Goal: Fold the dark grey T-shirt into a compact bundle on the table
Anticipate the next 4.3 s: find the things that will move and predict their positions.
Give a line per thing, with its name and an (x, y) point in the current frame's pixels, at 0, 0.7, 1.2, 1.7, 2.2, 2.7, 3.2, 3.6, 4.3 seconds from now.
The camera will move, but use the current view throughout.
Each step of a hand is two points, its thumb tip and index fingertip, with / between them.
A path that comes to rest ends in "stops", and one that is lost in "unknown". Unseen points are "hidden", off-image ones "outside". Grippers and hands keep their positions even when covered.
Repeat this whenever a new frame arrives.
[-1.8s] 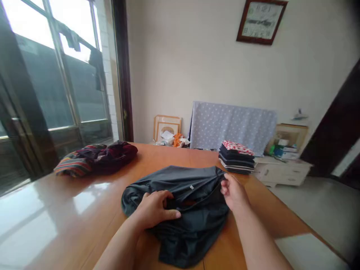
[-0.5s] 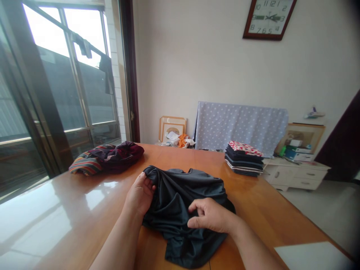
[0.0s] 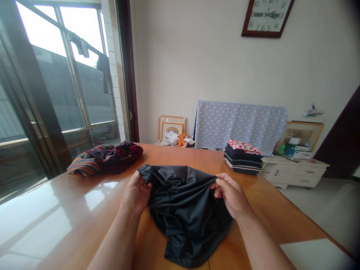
dark grey T-shirt: (186, 210) (187, 213) (185, 209) (184, 209) (189, 211) (185, 212) (182, 210) (179, 207) (188, 211)
left hand: (142, 172)/(143, 170) (168, 188)/(165, 186) (164, 178)/(166, 179) (165, 178)/(169, 180) (178, 191)/(174, 191) (170, 181)/(171, 185) (133, 171)/(137, 168) (150, 176)/(144, 178) (168, 183)/(163, 179)
right hand: (216, 180)/(213, 181) (195, 194)/(192, 185) (193, 193)/(190, 193) (199, 185)/(198, 187) (206, 181)/(207, 186) (206, 179)/(203, 184) (196, 189)/(192, 198) (187, 238)/(187, 234) (206, 188)/(203, 184)

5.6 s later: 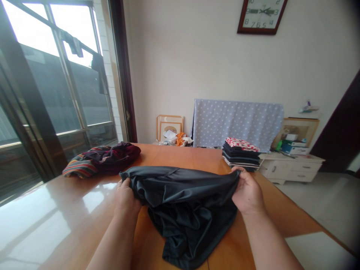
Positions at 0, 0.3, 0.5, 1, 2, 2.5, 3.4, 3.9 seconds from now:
dark grey T-shirt: (186, 207) (185, 212) (186, 214) (191, 213) (186, 210) (183, 213) (181, 217) (183, 221)
left hand: (133, 177)/(129, 176) (133, 176)/(119, 175) (153, 178)/(144, 166) (157, 180)/(161, 178) (154, 175)/(153, 172) unknown
right hand: (238, 172)/(234, 171) (230, 175)/(211, 183) (206, 182)/(201, 179) unknown

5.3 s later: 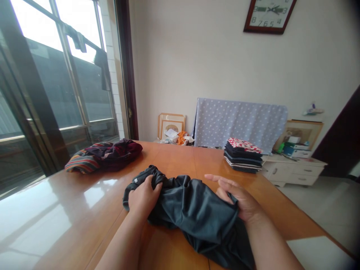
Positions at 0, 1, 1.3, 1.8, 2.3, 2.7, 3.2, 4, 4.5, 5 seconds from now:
dark grey T-shirt: (192, 213) (184, 198) (178, 217) (183, 237) (188, 247) (180, 246) (181, 252) (184, 254) (177, 236) (174, 231)
left hand: (160, 182)/(153, 177) (133, 174)/(135, 174) (111, 214)/(110, 214) (116, 231)/(115, 216) unknown
right hand: (218, 183)/(208, 179) (227, 181)/(222, 179) (249, 232)/(243, 229) (253, 248)/(245, 234) outside/(168, 262) (185, 235)/(181, 233) (200, 229)/(184, 218) outside (184, 244)/(180, 232) (179, 260)/(177, 241)

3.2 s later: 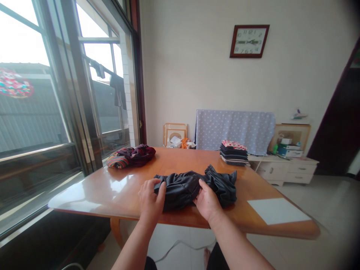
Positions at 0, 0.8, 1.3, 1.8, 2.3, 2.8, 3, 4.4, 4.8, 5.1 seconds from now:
dark grey T-shirt: (191, 189) (193, 186) (188, 189) (186, 189) (182, 190) (189, 192) (191, 192) stops
left hand: (164, 186)/(162, 184) (156, 179)/(158, 178) (148, 180)/(146, 179) (165, 188)/(165, 193) (136, 181)/(136, 180) (158, 184)/(155, 181) (167, 197)/(162, 186) (163, 179)/(158, 173) (173, 194)/(169, 188) (174, 190)/(170, 186)
right hand: (200, 180)/(192, 179) (178, 202)/(177, 202) (192, 191)/(190, 189) (190, 203)/(188, 197) (200, 192)/(201, 192) (213, 185)/(214, 185) (218, 187)/(223, 179) (224, 190)/(228, 197) (258, 190)/(257, 190) (262, 195)/(259, 196)

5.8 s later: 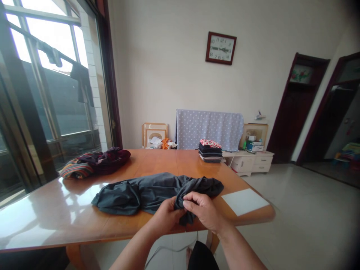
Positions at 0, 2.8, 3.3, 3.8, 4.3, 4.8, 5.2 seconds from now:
dark grey T-shirt: (160, 192) (192, 189) (178, 188) (180, 197) (179, 195) (170, 199) (169, 198)
left hand: (188, 211)/(187, 208) (174, 214)/(170, 194) (145, 171)/(142, 164) (167, 215)/(164, 213) (147, 190)/(149, 191) (127, 187)/(119, 184) (155, 212)/(154, 204)

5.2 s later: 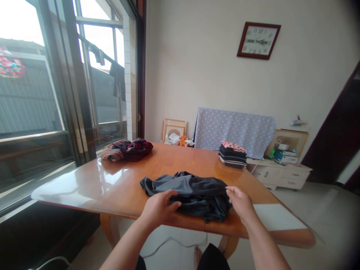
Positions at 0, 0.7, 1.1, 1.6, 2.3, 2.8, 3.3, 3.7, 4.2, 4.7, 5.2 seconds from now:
dark grey T-shirt: (190, 194) (197, 188) (192, 190) (190, 192) (189, 194) (190, 196) (189, 197) (189, 198) (189, 196) (188, 195) (187, 198)
left hand: (177, 203)/(176, 195) (148, 167)/(148, 165) (137, 173)/(135, 169) (164, 179)/(162, 173) (182, 204)/(179, 210) (181, 206)/(178, 214) (180, 205)/(178, 211) (178, 204)/(175, 211) (179, 203)/(177, 208) (181, 205)/(179, 205) (143, 188)/(133, 189)
right hand: (227, 191)/(226, 188) (254, 165)/(254, 164) (243, 166)/(243, 162) (230, 184)/(229, 187) (232, 198)/(232, 199) (227, 207)/(227, 210) (232, 207)/(231, 209) (231, 206)/(230, 209) (234, 204)/(231, 206) (233, 203)/(230, 207) (232, 205)/(231, 211)

